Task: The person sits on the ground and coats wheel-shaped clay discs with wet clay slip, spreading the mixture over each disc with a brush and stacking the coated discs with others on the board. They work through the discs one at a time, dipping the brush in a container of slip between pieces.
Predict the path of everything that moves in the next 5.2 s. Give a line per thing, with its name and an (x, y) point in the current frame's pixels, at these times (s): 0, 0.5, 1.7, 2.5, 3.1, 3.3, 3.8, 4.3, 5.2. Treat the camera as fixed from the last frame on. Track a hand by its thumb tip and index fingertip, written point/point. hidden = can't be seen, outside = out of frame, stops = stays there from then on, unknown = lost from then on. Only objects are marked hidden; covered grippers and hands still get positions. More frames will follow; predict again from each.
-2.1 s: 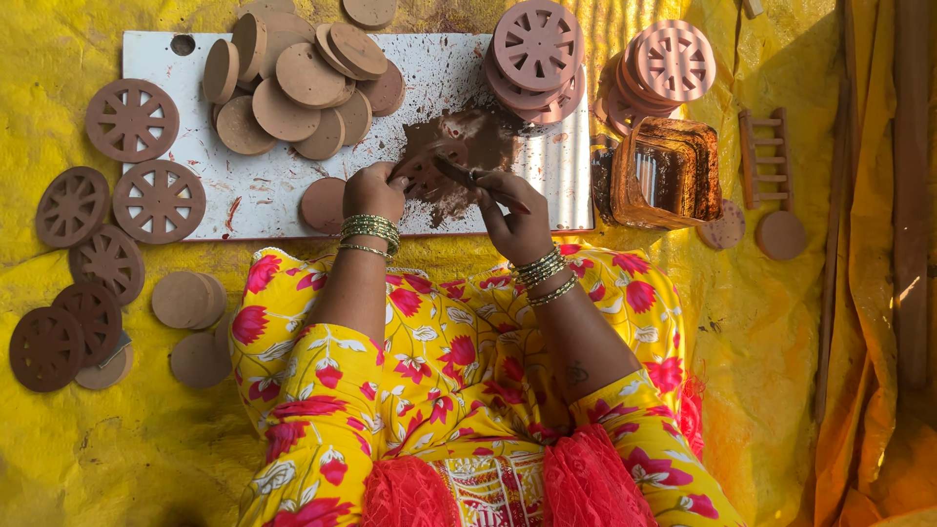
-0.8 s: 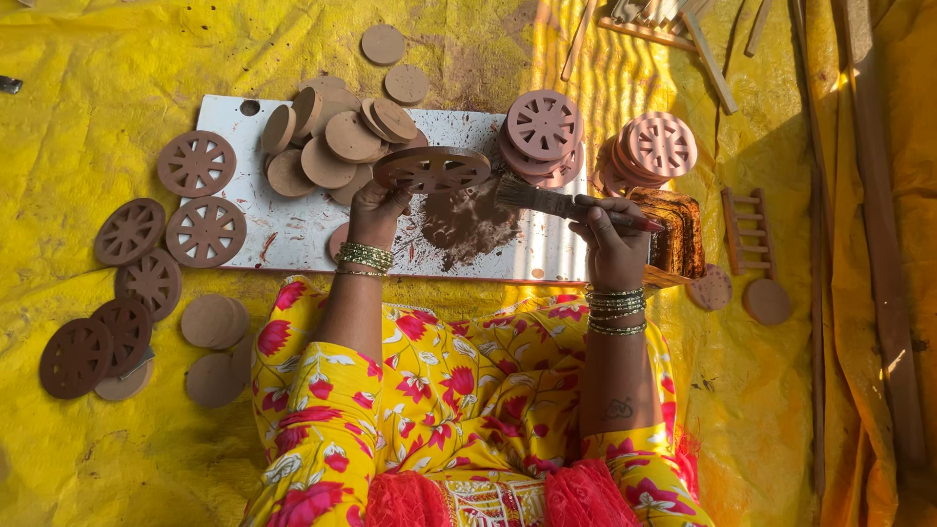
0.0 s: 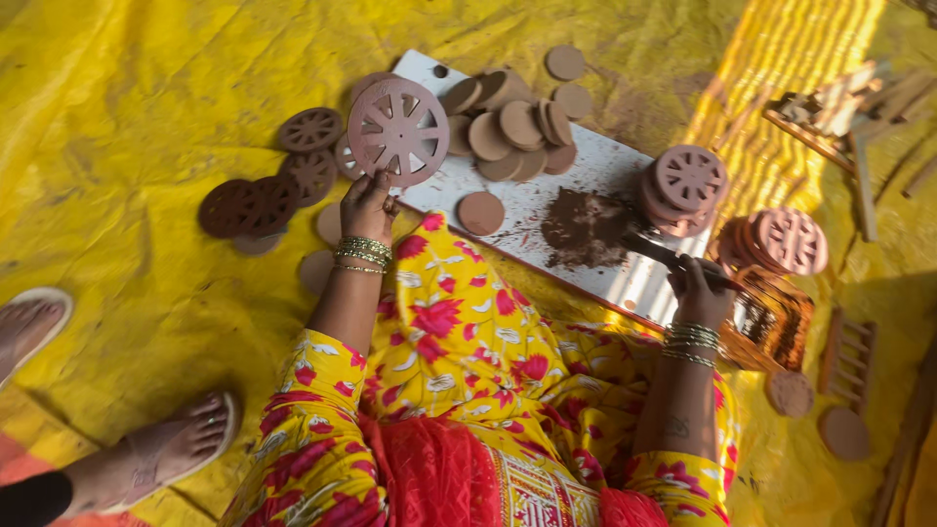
paintbrush with red-tipped handle: (679, 263) (680, 273) (720, 291) (818, 365) (756, 331) (747, 345) (751, 335) (753, 332) (767, 335)
dark brown spoked clay wheel: (397, 132) (229, 208) (256, 189) stops
left hand: (383, 169)/(383, 172) (248, 261)/(242, 247) (334, 259)/(332, 246) (400, 230)/(402, 218) (522, 264)/(527, 258) (515, 260)/(519, 254) (511, 259)/(515, 254) stops
right hand: (691, 254)/(696, 254) (687, 263)/(692, 264) (742, 297)/(745, 295) (844, 378)/(846, 384) (767, 333)/(770, 333) (755, 343)/(756, 347) (752, 328)/(749, 332) (759, 326)/(754, 333) (785, 328)/(781, 333)

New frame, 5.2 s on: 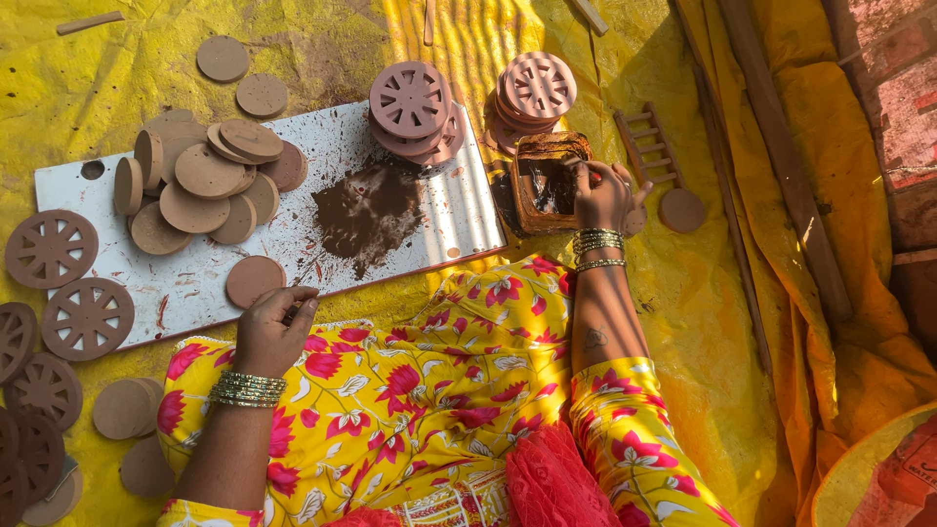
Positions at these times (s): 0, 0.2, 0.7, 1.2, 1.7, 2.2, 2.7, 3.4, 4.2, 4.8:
paintbrush with red-tipped handle: (575, 177) (561, 180) (564, 185) (588, 184) (579, 188) (549, 183) (553, 185) (607, 198) (632, 194) (607, 156)
pink spoked clay wheel: (410, 98) (410, 98) (410, 98) (408, 103) (363, 155) (329, 241) (341, 244) (341, 245) (347, 225) (345, 232)
left hand: (312, 302)/(312, 294) (310, 303)/(309, 295) (397, 215)/(395, 206) (411, 153)/(412, 129) (350, 186)/(338, 175) (338, 246)/(326, 239) (360, 240)/(348, 230) (361, 243)/(348, 234) (361, 228)/(354, 224) (359, 225)/(351, 230)
right hand: (581, 162)/(584, 165) (556, 171)/(560, 179) (561, 175)/(567, 189) (590, 174)/(593, 182) (574, 186)/(584, 189) (536, 177)/(543, 169) (544, 173)/(546, 167) (637, 169)/(625, 180) (674, 182)/(648, 189) (657, 169)/(639, 163)

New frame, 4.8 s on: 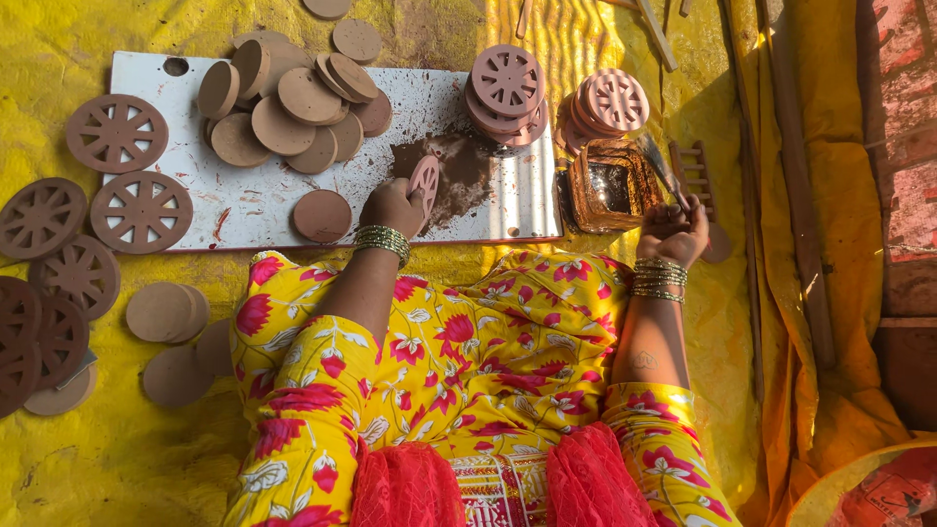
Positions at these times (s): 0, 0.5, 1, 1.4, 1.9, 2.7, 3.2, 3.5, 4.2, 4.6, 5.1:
paintbrush with red-tipped handle: (668, 179) (514, 176) (490, 164) (489, 166) (511, 160) (508, 158) (490, 165) (508, 160) (486, 170) (495, 161) (504, 161)
left hand: (422, 189)/(410, 192) (417, 192)/(411, 178) (413, 184)/(421, 164) (414, 185)/(416, 168) (419, 181)/(413, 169) (413, 183)/(414, 167) (413, 188)/(418, 169) (407, 188)/(412, 172) (416, 185)/(418, 167) (422, 183)/(417, 169) (403, 185)/(402, 168)
right hand: (711, 200)/(696, 191) (549, 153)/(534, 164) (519, 134)/(511, 148) (521, 137)/(511, 150) (533, 133)/(521, 146) (533, 136)/(522, 149) (518, 137)/(508, 151) (529, 135)/(518, 151) (509, 141)/(499, 154) (518, 140)/(507, 150) (522, 139)/(507, 149)

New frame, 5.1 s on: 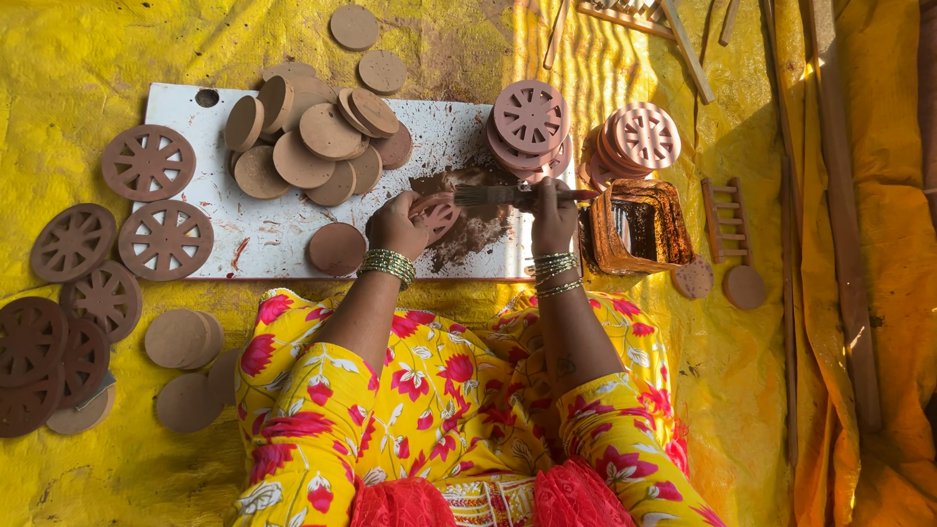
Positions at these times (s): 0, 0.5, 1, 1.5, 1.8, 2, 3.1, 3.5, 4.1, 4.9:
paintbrush with red-tipped handle: (524, 196) (511, 192) (496, 206) (500, 207) (478, 212) (495, 210) (494, 208) (479, 221) (501, 207) (476, 227)
right hand: (544, 176)/(529, 185) (522, 184)/(517, 187) (501, 203)/(495, 199) (506, 201)/(496, 199) (484, 213)/(483, 215) (497, 206)/(493, 209) (498, 208)/(491, 211) (489, 217)/(483, 220) (504, 204)/(497, 207) (478, 224)/(475, 227)

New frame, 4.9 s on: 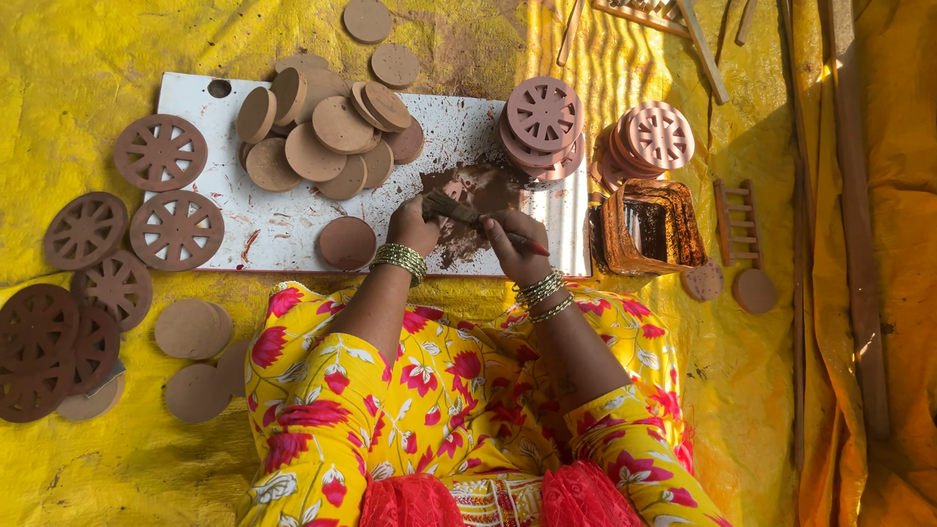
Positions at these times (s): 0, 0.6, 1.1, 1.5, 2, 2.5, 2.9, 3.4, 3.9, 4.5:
paintbrush with red-tipped handle: (486, 224) (507, 208) (504, 213) (504, 210) (483, 231) (505, 217) (508, 212) (500, 220) (477, 235) (500, 218)
pink spoked clay wheel: (447, 196) (446, 207) (440, 210) (442, 205) (452, 198) (435, 208) (438, 203) (436, 213) (445, 206) (435, 213)
right hand: (489, 221)/(485, 224) (504, 205)/(502, 211) (503, 210)/(498, 213) (503, 210)/(500, 213) (491, 227)/(490, 227) (502, 216)/(501, 220) (505, 210)/(504, 216) (495, 219)/(495, 223) (482, 234)/(482, 232) (490, 221)/(492, 219)

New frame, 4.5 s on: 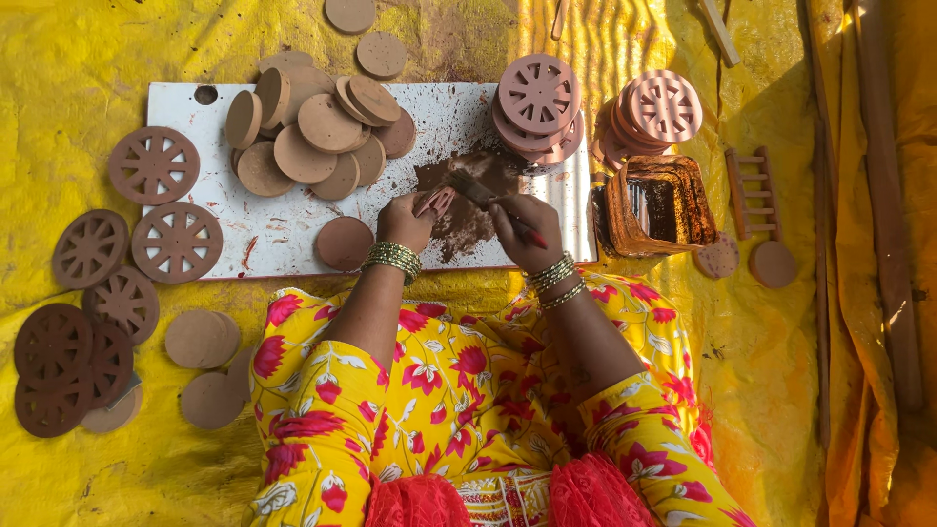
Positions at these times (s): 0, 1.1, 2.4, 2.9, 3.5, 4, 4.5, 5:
right hand: (488, 210)/(489, 208) (504, 200)/(506, 199) (496, 206)/(495, 211) (488, 218)/(491, 218) (491, 214)/(494, 215) (499, 202)/(500, 204) (492, 205)/(495, 205) (488, 215)/(488, 216)

